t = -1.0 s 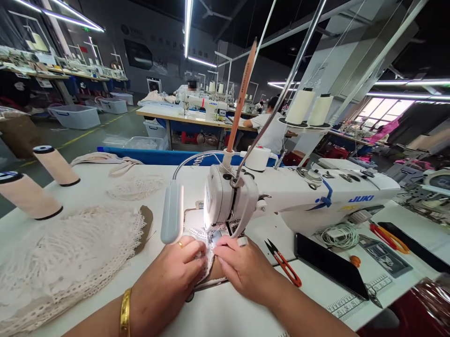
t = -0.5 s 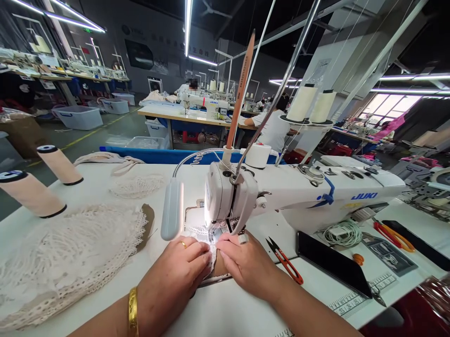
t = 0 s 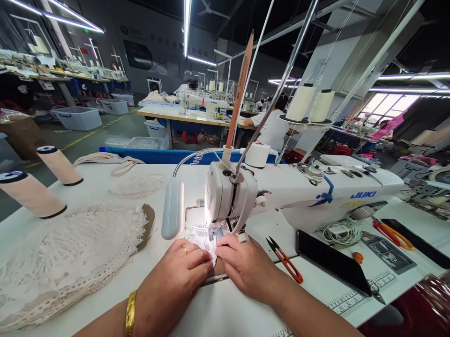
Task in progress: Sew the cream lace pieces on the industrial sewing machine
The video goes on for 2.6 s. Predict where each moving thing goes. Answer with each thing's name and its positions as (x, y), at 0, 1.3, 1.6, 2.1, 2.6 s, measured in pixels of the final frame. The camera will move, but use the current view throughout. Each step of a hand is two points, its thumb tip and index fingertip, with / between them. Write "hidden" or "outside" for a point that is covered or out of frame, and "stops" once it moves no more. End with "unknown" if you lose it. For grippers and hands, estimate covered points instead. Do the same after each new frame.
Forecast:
cream lace piece: (203, 242) (208, 239) (202, 236) (201, 232) (199, 226)
left hand: (208, 264)/(215, 274) (201, 240)/(208, 246) (201, 255)/(215, 259) (199, 256)/(215, 255) (202, 245)/(211, 247)
right hand: (229, 259)/(215, 260) (227, 246)/(213, 249) (231, 254)/(214, 254) (231, 252)/(213, 251) (227, 248)/(215, 247)

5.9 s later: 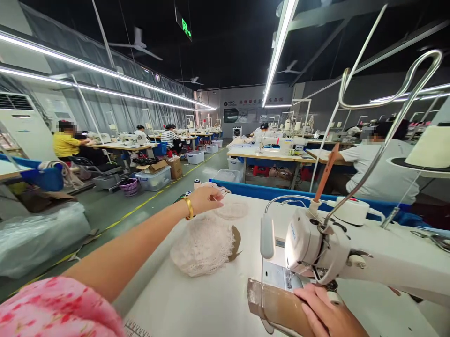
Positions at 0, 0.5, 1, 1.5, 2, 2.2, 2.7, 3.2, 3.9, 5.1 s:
cream lace piece: (204, 243) (210, 244) (269, 307) (284, 336) outside outside outside outside outside (296, 322)

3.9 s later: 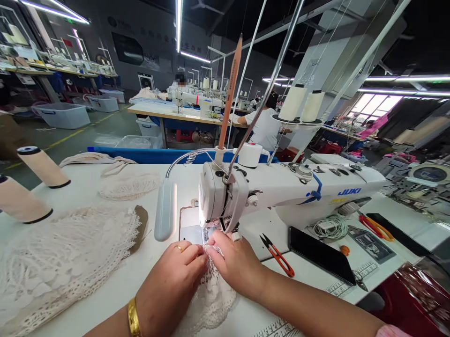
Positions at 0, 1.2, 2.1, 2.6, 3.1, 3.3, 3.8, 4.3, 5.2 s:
cream lace piece: (212, 288) (213, 275) (208, 249) (206, 240) (204, 241) (204, 241) (205, 244) (206, 251) (205, 242)
left hand: (201, 261)/(207, 271) (203, 255)/(208, 258) (190, 259)/(196, 275) (200, 252)/(203, 258) (197, 247)/(208, 247) (201, 247)/(199, 258) (209, 259)/(203, 266) (209, 259)/(201, 276) (207, 254)/(209, 273)
right hand: (212, 248)/(210, 249) (220, 245)/(210, 246) (217, 262)/(213, 269) (220, 239)/(216, 243) (218, 242)/(213, 248) (219, 241)/(213, 243) (219, 241)/(215, 249) (214, 256)/(215, 265) (215, 251)/(220, 259)

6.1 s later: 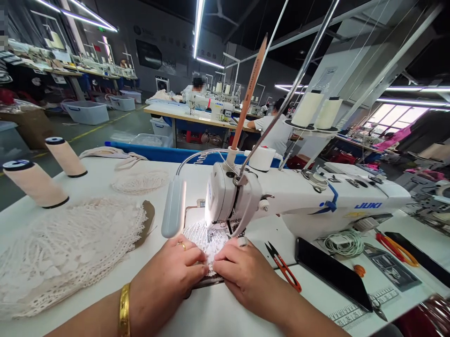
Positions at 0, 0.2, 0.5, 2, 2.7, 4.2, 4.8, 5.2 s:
cream lace piece: (207, 243) (208, 241) (208, 236) (203, 234) (200, 273) (209, 249) (208, 239) (206, 231)
left hand: (197, 263)/(206, 283) (197, 260)/(207, 277) (201, 250)/(211, 257) (199, 243)/(205, 252) (195, 242)/(195, 251) (203, 269)/(205, 292) (198, 255)/(206, 271) (199, 243)/(206, 251)
right hand: (225, 269)/(216, 277) (224, 266)/(216, 274) (232, 260)/(217, 263) (228, 250)/(210, 239) (226, 264)/(208, 270) (227, 268)/(218, 279) (228, 260)/(213, 263) (232, 250)/(214, 246)

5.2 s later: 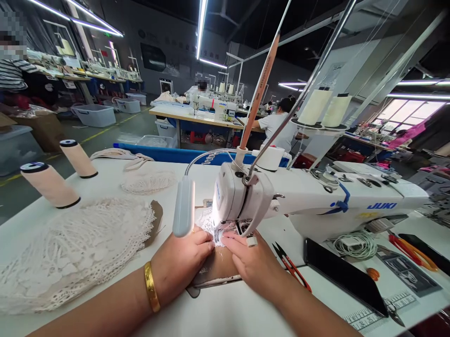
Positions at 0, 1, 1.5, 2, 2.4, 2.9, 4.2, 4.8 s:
cream lace piece: (213, 230) (202, 274) (199, 281) (194, 287) (199, 276) (206, 285) (213, 277) (208, 272)
left hand: (207, 242)/(214, 250) (198, 262)/(194, 266) (192, 276)/(193, 266) (214, 274)/(209, 252) (216, 250)/(205, 262) (214, 257)/(208, 272) (211, 249)/(210, 264) (209, 249)/(216, 256)
right hand: (239, 249)/(222, 246) (211, 273)/(194, 269) unknown

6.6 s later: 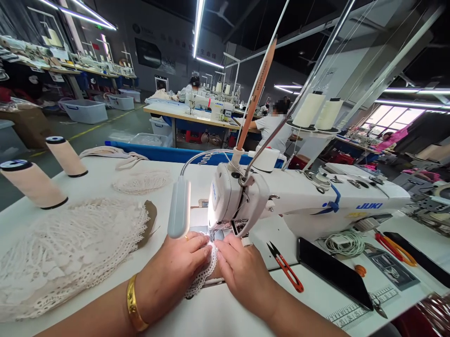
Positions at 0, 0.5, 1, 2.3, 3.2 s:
cream lace piece: (206, 268) (206, 266) (204, 259) (209, 241) (208, 244)
left hand: (206, 251)/(215, 257) (207, 250)/(210, 262) (205, 248)/(210, 255) (198, 239)/(202, 251) (202, 252)/(208, 263)
right hand: (223, 251)/(217, 257) (224, 251)/(217, 257) (224, 250)/(217, 251) (220, 240)/(217, 253) (222, 257)/(215, 263)

